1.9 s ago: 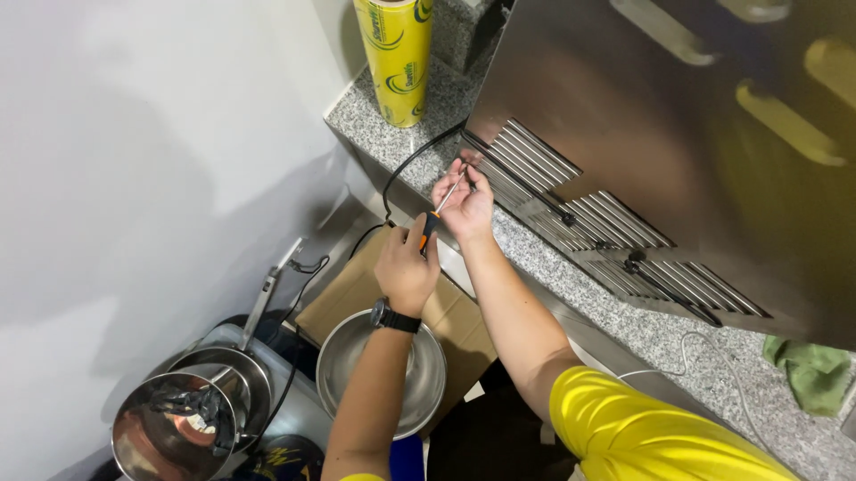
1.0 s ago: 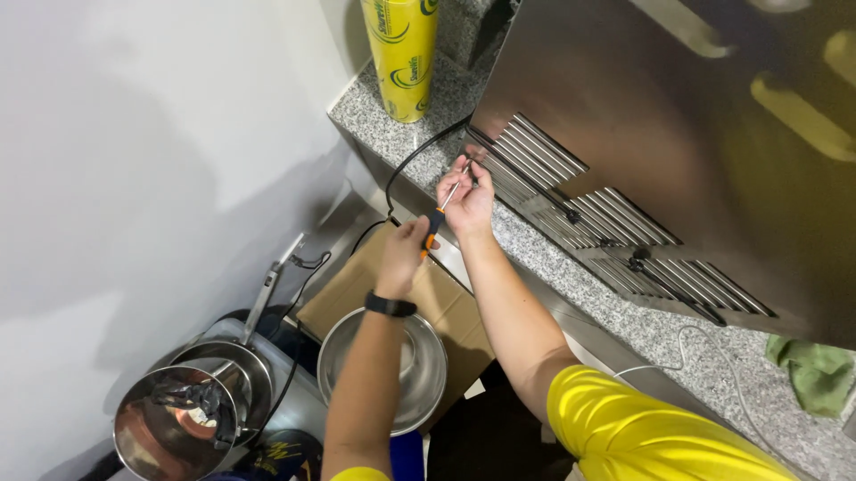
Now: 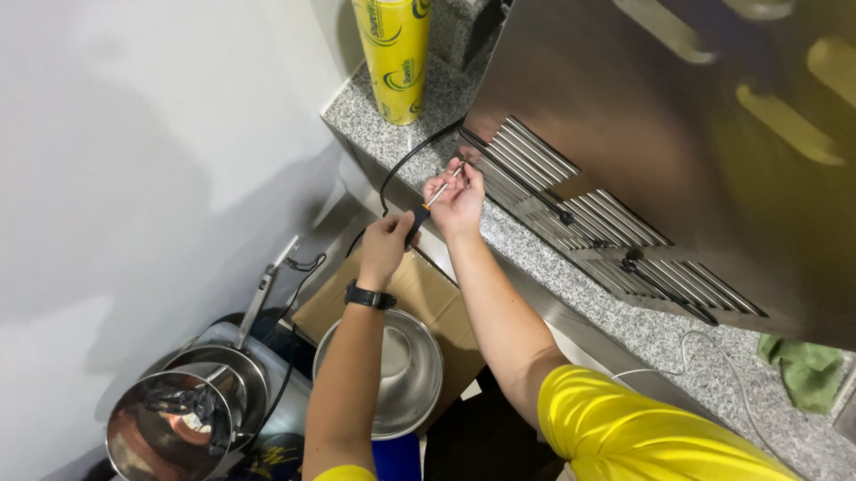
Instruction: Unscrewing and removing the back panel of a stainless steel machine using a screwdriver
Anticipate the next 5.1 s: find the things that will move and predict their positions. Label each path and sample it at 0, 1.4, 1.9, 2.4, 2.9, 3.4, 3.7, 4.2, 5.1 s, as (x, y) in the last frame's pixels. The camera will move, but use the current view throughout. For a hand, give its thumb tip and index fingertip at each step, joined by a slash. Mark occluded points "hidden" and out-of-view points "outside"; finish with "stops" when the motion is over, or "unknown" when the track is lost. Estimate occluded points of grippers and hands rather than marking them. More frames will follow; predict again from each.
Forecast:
left hand: (410, 211)/(416, 227) (409, 201)/(422, 217) (415, 211)/(423, 225) (417, 213)/(418, 221) (427, 221)/(424, 222) (414, 201)/(424, 228) (429, 215)/(424, 225) (430, 220)/(417, 216) (415, 210)/(423, 222)

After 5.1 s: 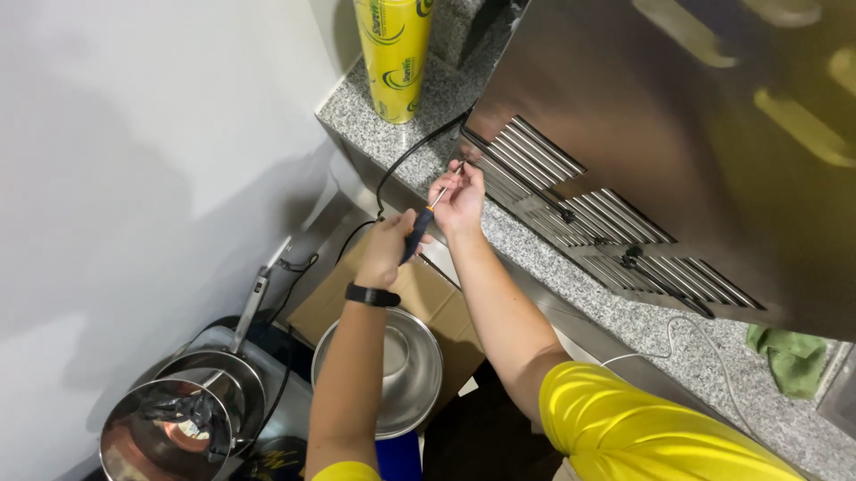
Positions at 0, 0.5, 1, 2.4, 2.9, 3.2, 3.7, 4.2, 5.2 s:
black and orange screwdriver: (427, 212) (424, 209) (424, 211) (427, 212) (426, 211) (426, 214) (425, 214) (427, 214) (447, 226)
left hand: (414, 211)/(423, 223) (411, 211)/(419, 225) (422, 220)/(415, 220) (428, 221)/(417, 216) (423, 226)/(414, 220) (418, 214)/(421, 220) (415, 212)/(424, 233) (429, 219)/(418, 219) (443, 234)/(439, 236)
right hand: (462, 164)/(460, 163) (460, 162)/(459, 163) (458, 163)/(457, 166) (463, 166)/(460, 162) (461, 166)/(460, 165) (461, 164)/(460, 164) (460, 164)/(460, 164) (461, 162)/(461, 163) (454, 192)/(444, 191)

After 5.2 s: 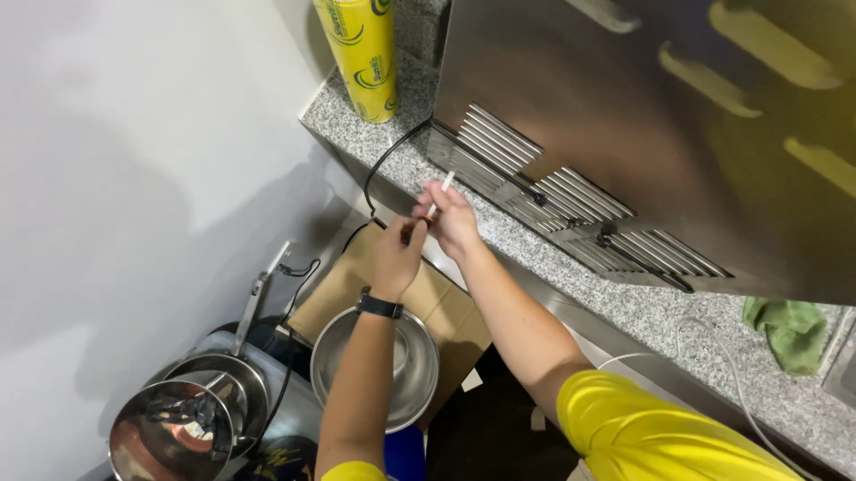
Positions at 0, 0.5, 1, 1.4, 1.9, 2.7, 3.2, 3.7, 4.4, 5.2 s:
black and orange screwdriver: (428, 216) (479, 294) (498, 313) (493, 317) (483, 318) (461, 239) (458, 239) (422, 227) (417, 217) (416, 210)
left hand: (423, 223)/(420, 226) (438, 155)/(449, 160) (437, 156)/(446, 165) (436, 161)/(441, 167) (440, 159)/(453, 166) (440, 156)/(446, 165) (426, 168)/(436, 174) (433, 229)/(415, 224) (430, 216)/(413, 215) (417, 226)/(396, 223)
right hand: (434, 183)/(425, 183) (467, 249)/(457, 264) (483, 267)/(476, 279) (475, 275)/(469, 284) (461, 279)/(458, 293) (453, 203)/(441, 202) (453, 202)/(441, 195) (432, 185)/(429, 165) (435, 170)/(429, 157) (443, 156)/(435, 150)

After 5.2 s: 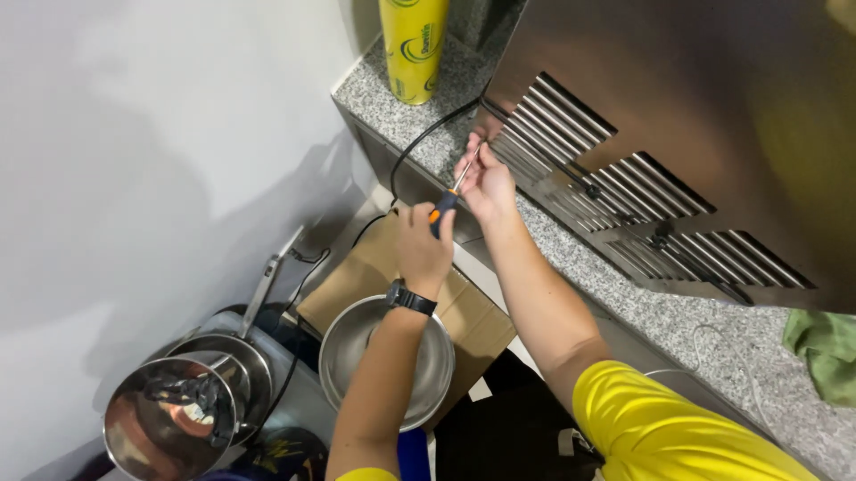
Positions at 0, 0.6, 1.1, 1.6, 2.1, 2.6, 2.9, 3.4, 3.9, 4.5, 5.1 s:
left hand: (453, 210)/(431, 205) (445, 220)/(417, 195) (436, 211)/(423, 199) (435, 208)/(420, 197) (436, 203)/(420, 206) (438, 205)/(427, 208) (444, 199)/(438, 202) (428, 195)/(436, 210) (433, 196)/(440, 210) (443, 209)/(427, 204) (443, 206)/(429, 200)

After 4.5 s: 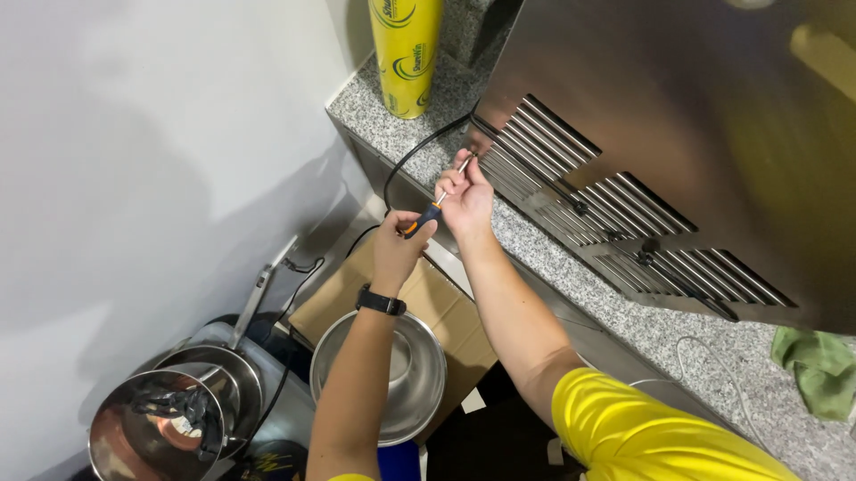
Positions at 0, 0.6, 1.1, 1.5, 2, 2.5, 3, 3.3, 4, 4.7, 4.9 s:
black and orange screwdriver: (435, 207) (436, 207) (439, 204) (439, 201) (454, 212) (444, 211) (453, 212) (439, 205) (553, 307) (703, 343) (700, 347)
left hand: (435, 225)/(419, 219) (434, 222)/(420, 215) (437, 221)/(425, 216) (440, 216)/(429, 209) (468, 216)/(458, 224) (442, 220)/(437, 224) (467, 236)/(452, 221) (443, 218)/(435, 215) (558, 336)/(571, 309) (554, 246)/(544, 231) (581, 234)/(574, 230)
right hand: (473, 157)/(468, 151) (475, 156)/(468, 150) (474, 157)/(468, 151) (471, 159)/(468, 148) (465, 184)/(458, 182) (464, 196)/(460, 188) (502, 251)/(499, 239) (480, 170)/(467, 159) (557, 323)/(542, 315) (712, 361)/(731, 354) (704, 364)/(740, 354)

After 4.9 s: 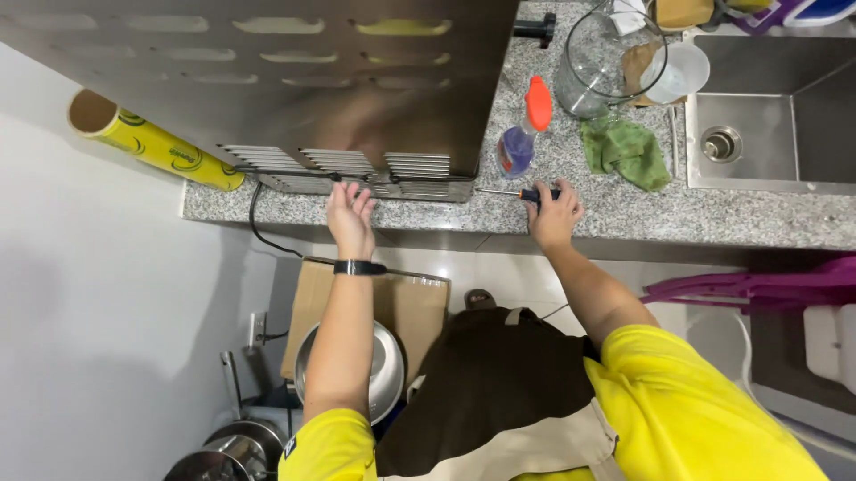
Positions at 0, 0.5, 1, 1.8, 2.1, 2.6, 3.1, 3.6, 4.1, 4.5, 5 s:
black bungee cord with hook: (288, 172) (281, 170) (282, 168) (272, 201) (290, 208) stops
black bungee cord with hook: (436, 179) (434, 177) (430, 173) (480, 153) (478, 162) (477, 139) (480, 132) (471, 111) (478, 108) (473, 112) (482, 122)
left hand: (334, 183)/(343, 182) (329, 167)/(329, 175) (326, 167)/(328, 177) (273, 216)/(269, 209) (308, 217)/(298, 218) (331, 245)/(307, 249) (355, 284)/(333, 281) (387, 294)/(368, 286) (436, 283)/(427, 278) (432, 282)/(422, 279) (369, 228)/(358, 225)
right hand: (527, 205)/(538, 183) (397, 177)/(392, 184) (385, 172)/(387, 173) (469, 181)/(472, 185) (467, 201)/(476, 190) (459, 206)/(463, 189) (469, 206)/(468, 192) (463, 199)/(467, 191) (481, 192)/(484, 180) (472, 212)/(470, 205) (464, 194)/(463, 179)

